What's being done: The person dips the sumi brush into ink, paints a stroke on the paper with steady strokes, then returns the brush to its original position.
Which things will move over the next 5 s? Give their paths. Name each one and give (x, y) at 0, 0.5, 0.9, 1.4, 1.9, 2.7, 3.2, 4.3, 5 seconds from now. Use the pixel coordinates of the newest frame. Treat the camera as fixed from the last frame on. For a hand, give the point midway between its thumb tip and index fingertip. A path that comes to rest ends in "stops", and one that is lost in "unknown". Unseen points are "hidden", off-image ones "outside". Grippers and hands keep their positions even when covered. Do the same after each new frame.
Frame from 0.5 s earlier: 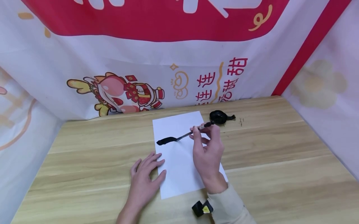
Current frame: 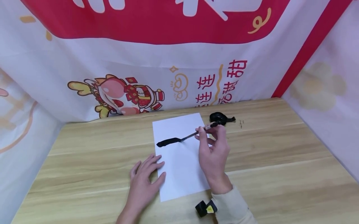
sumi calligraphy brush: (199, 132) (203, 130) (210, 128) (214, 128) (217, 126) (223, 125) (224, 125) (227, 125) (246, 121)
right hand: (200, 127) (206, 125) (212, 123) (215, 123) (219, 121) (225, 120) (227, 120) (229, 119) (249, 115)

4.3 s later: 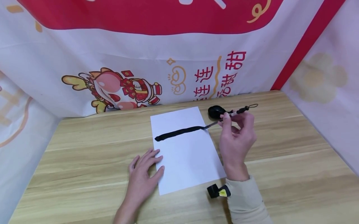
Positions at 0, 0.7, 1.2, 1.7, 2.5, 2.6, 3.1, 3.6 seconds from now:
sumi calligraphy brush: (225, 118) (244, 114) (241, 113) (240, 112) (259, 109) (258, 108) (252, 114) (249, 120)
right hand: (227, 112) (247, 108) (245, 107) (245, 106) (258, 106) (257, 107) (250, 115) (247, 121)

